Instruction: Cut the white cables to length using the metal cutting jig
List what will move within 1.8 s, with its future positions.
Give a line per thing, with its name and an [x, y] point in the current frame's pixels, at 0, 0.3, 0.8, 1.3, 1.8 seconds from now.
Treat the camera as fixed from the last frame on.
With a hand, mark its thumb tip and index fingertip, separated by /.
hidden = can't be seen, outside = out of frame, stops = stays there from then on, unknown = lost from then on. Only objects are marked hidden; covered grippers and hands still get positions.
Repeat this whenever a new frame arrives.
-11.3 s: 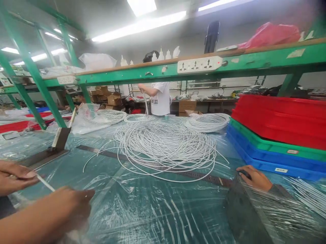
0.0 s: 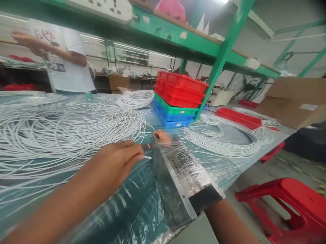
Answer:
white cable: [146, 157] [157, 167] [162, 167] stops
left hand: [140, 152]/[139, 162] [150, 169]/[149, 177] [157, 170]/[163, 164] [159, 169]/[162, 169] [161, 168]/[164, 173]

